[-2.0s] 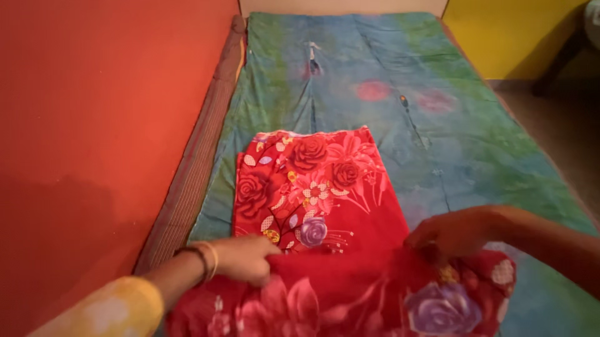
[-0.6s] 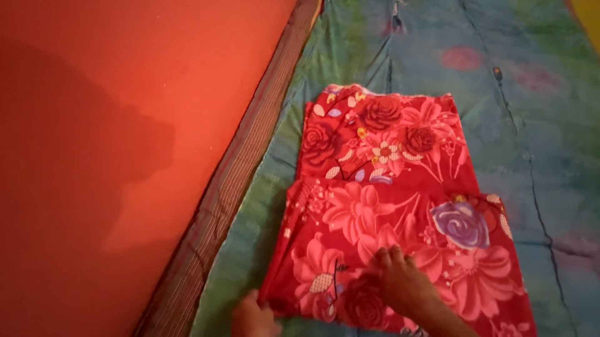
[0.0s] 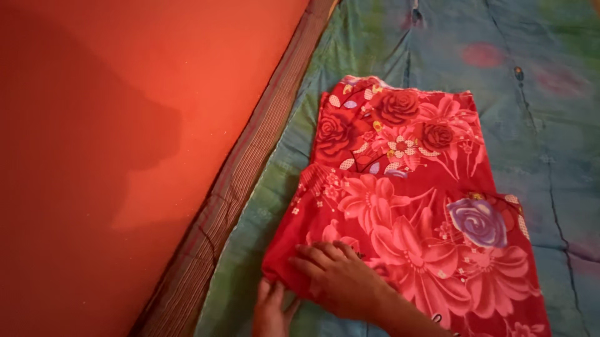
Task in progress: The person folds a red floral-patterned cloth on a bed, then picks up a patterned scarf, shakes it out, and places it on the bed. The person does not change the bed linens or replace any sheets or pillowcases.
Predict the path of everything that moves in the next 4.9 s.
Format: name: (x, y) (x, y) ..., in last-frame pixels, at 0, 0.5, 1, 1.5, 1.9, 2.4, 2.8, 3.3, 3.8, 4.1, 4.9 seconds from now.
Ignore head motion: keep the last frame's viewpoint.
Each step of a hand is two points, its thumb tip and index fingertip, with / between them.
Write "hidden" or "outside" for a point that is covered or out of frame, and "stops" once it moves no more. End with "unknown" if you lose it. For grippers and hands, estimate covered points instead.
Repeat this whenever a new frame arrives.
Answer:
red floral cloth: (405, 208) (409, 207) (399, 206) (392, 204) (399, 200) (396, 196) (405, 195) (408, 191) (404, 196) (405, 198) (401, 195)
left hand: (277, 279)/(277, 270) (262, 283)/(256, 283) (326, 307)/(315, 291) (313, 294)/(301, 277) (308, 298)/(290, 314) (307, 294)/(294, 296) (308, 283)/(298, 288) (301, 291)/(296, 300) (325, 208)/(314, 214) (317, 189)/(316, 200) (315, 193)/(319, 199)
right hand: (313, 292)/(300, 265) (328, 254)/(311, 233) (331, 224)/(312, 221) (341, 223)/(308, 202) (315, 210)/(295, 198) (303, 210)/(298, 199) (322, 191)/(320, 182) (315, 193)/(311, 189) (320, 189)/(315, 180) (361, 186)/(366, 189) (359, 199)/(367, 201)

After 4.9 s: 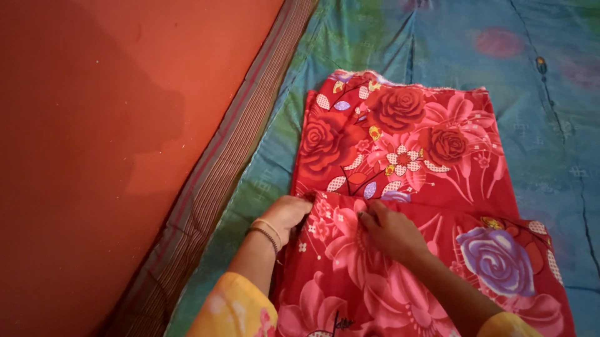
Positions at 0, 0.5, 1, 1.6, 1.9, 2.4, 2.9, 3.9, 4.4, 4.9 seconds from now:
left hand: (315, 204)/(319, 210) (290, 194)/(296, 203) (301, 217)/(289, 225) (315, 206)/(300, 217) (309, 205)/(309, 202) (297, 244)/(295, 246) (269, 310)/(256, 302) (378, 279)/(361, 236) (338, 230)/(317, 201) (398, 244)/(385, 206)
right hand: (363, 214)/(372, 215) (363, 218)/(372, 216) (366, 218)/(373, 217) (366, 219)/(375, 219) (365, 221)/(374, 222) (363, 222)/(374, 224) (366, 231)/(371, 218) (473, 305)/(485, 269) (544, 295)/(575, 268) (447, 249)/(454, 219)

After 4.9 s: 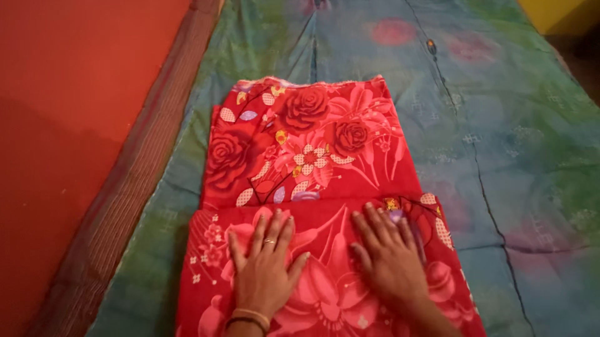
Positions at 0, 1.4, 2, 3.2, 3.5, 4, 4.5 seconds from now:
red floral cloth: (317, 215) (317, 215) (317, 215) (317, 201) (309, 182) (293, 260) (319, 286)
left hand: (306, 251)/(289, 213) (280, 238)/(260, 205) (323, 336)/(306, 275) (265, 288)/(286, 273) (260, 215)/(278, 209) (228, 321)/(238, 314) (220, 296)/(244, 275)
right hand: (355, 244)/(358, 211) (385, 247)/(380, 225) (397, 285)/(390, 261) (411, 312)/(391, 271) (428, 242)/(423, 226) outside (454, 294)/(428, 278)

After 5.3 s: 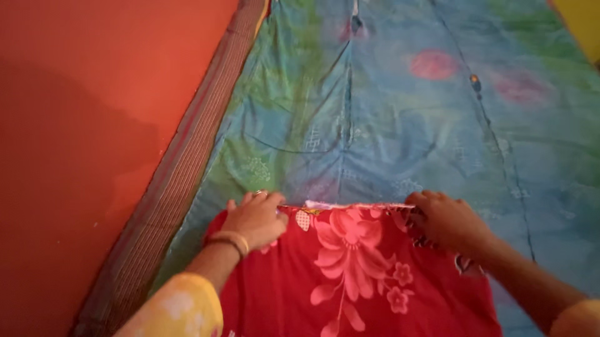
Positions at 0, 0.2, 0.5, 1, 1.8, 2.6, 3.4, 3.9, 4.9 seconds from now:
red floral cloth: (349, 276) (331, 269) (331, 269) (331, 269) (352, 229) (340, 234) (370, 262) (364, 269) (390, 279)
left hand: (283, 220)/(280, 199) (318, 245)/(314, 205) (309, 245)/(296, 206) (213, 261)/(190, 228) (228, 300)/(221, 294) (163, 309)/(160, 312) (278, 327)/(261, 311) (279, 333)/(270, 319) (300, 318)/(287, 318)
right hand: (406, 223)/(407, 202) (363, 242)/(358, 207) (346, 252)/(338, 215) (376, 234)/(376, 206) (328, 274)/(329, 255) (316, 264)/(323, 256) (286, 279)/(275, 276) (298, 304)/(273, 270) (283, 222)/(283, 217)

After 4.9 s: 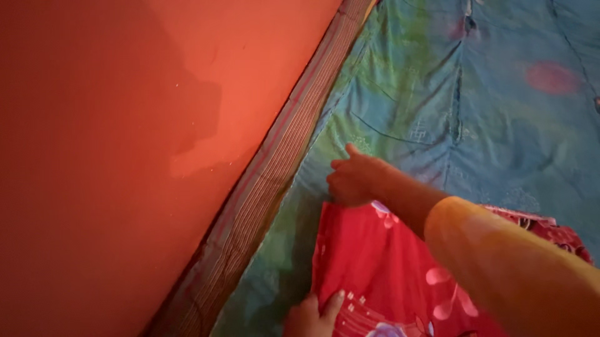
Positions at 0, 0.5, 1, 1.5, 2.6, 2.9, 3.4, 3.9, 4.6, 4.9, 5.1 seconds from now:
red floral cloth: (441, 281) (454, 275) (440, 277) (416, 278) (572, 262) (510, 318) (506, 327) outside (520, 333) (533, 336) outside
left hand: (337, 297)/(320, 295) (319, 306)/(307, 292) (373, 232)/(349, 185) (338, 234)/(311, 207) (452, 242)/(489, 221) (381, 307)/(388, 303) (438, 235)/(444, 196) (403, 252)/(411, 245) (391, 271)/(368, 265) (388, 259)/(376, 260) (377, 255)/(372, 257)
right hand: (343, 201)/(341, 196) (344, 184)/(352, 161) (398, 220)/(399, 192) (458, 244)/(466, 224) outside outside outside outside/(496, 318) outside/(449, 332) outside outside

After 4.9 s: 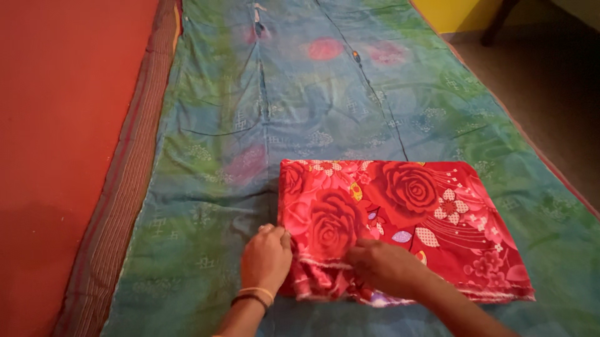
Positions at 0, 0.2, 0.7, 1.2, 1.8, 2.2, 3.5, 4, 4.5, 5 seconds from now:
red floral cloth: (396, 229) (397, 229) (398, 225) (401, 225) (390, 229) (387, 233) (373, 244) (360, 241) (355, 228) (352, 217)
left hand: (288, 233)/(282, 239) (280, 235)/(279, 239) (361, 278)/(344, 252) (366, 302)/(373, 288) (396, 252)/(391, 252) (422, 256)/(417, 255) (393, 256)/(386, 263) (409, 254)/(398, 254) (436, 225)/(425, 227) (452, 235)/(442, 243)
right hand: (356, 269)/(352, 264) (366, 270)/(356, 259) (373, 244)/(377, 241) (383, 247)/(384, 246) (395, 207)/(395, 209) (400, 194)/(402, 194) (450, 240)/(445, 223) (485, 236)/(485, 216) (511, 227)/(523, 227) (506, 230)/(515, 236)

